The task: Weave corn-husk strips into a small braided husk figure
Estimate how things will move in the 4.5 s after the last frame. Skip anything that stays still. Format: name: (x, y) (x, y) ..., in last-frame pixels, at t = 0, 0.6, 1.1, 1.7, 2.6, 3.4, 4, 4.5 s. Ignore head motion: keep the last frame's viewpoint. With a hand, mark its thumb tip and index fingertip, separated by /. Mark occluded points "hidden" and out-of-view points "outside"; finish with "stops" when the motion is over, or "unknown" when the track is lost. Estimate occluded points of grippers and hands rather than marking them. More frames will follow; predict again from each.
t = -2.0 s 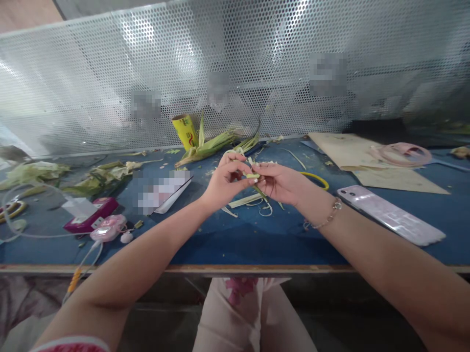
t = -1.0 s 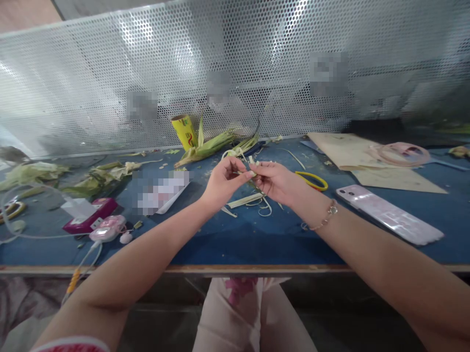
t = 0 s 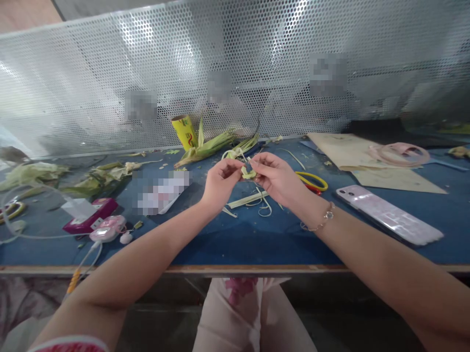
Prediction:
right hand: (249, 163)/(254, 162) (251, 159)/(251, 163) (245, 170)/(249, 165) (248, 167)/(251, 167) (249, 165)/(251, 162) (250, 170)/(254, 165) (247, 173)/(249, 168) (242, 170)/(248, 168)

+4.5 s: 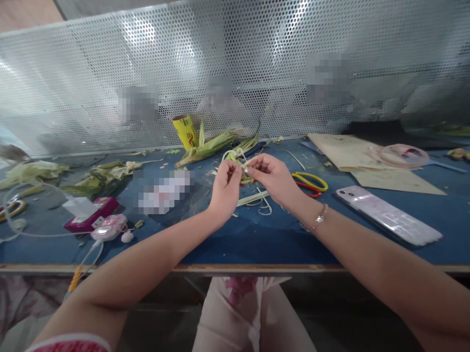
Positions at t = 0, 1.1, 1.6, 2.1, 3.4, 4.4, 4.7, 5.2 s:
left hand: (244, 166)/(240, 173) (253, 172)/(252, 169) (243, 166)/(248, 164) (245, 165)/(248, 164) (256, 171)/(250, 165) (258, 176)/(253, 166) (258, 176)/(255, 164) (254, 172)/(251, 164)
right hand: (244, 169)/(249, 168) (247, 172)/(252, 167) (247, 167)/(251, 166) (250, 163)/(253, 163) (253, 160)/(250, 159) (252, 161)/(252, 157) (253, 159)/(254, 163) (252, 161)/(252, 164)

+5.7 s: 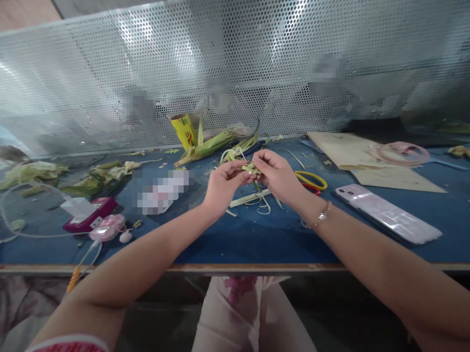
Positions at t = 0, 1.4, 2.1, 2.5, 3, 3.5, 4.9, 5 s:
left hand: (252, 172)/(249, 164) (250, 169)/(246, 172) (253, 178)/(245, 180) (236, 160)/(238, 167) (243, 163)/(242, 169) (236, 163)/(237, 168) (234, 161)/(231, 167) (231, 159)/(227, 165)
right hand: (251, 158)/(255, 164) (247, 162)/(249, 167) (251, 159)/(251, 156) (248, 161)/(250, 161) (244, 165)/(248, 165) (251, 158)/(251, 172) (251, 159)/(256, 166) (249, 162)/(252, 167)

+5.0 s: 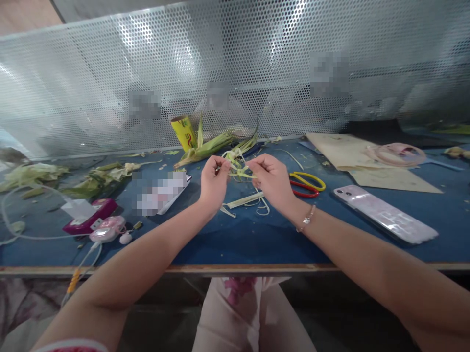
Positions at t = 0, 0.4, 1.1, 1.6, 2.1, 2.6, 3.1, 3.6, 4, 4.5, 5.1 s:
small green braided corn-husk piece: (241, 171) (249, 170) (244, 176) (247, 177) (240, 180) (243, 179) (249, 178) (243, 178) (244, 170) (239, 173) (241, 176)
left hand: (230, 160)/(226, 167) (242, 165)/(237, 171) (235, 168)/(234, 172) (246, 167)/(242, 177) (235, 168)/(236, 176) (240, 168)/(237, 173) (246, 173)/(242, 177) (241, 171)/(237, 174) (245, 166)/(242, 180) (236, 168)/(233, 178) (240, 165)/(234, 172)
right hand: (247, 163)/(251, 169) (254, 154)/(253, 162) (242, 160)/(244, 181) (247, 163)/(251, 176) (238, 174)/(246, 182) (243, 169)/(249, 179) (250, 159)/(251, 170) (239, 165)/(244, 182) (240, 169)/(250, 180) (236, 173)/(245, 183) (240, 165)/(248, 177)

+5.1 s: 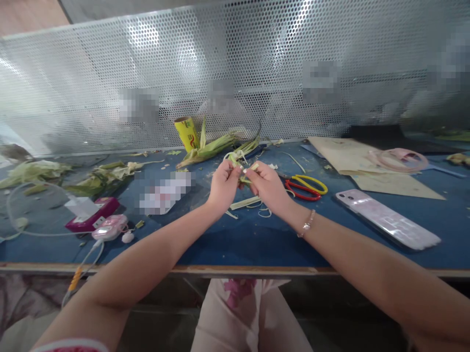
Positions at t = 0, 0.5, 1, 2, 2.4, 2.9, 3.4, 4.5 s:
left hand: (243, 166)/(237, 173) (245, 165)/(238, 175) (233, 165)/(237, 170) (248, 175)/(242, 175) (252, 174)/(246, 176) (246, 169)/(245, 172) (249, 172)/(247, 174) (245, 171)/(243, 174)
right hand: (243, 166)/(251, 179) (248, 164)/(254, 176) (245, 163)/(250, 174) (249, 173)/(250, 176) (252, 174)/(250, 177) (258, 165)/(253, 170) (254, 174)/(254, 177) (252, 176)/(247, 176)

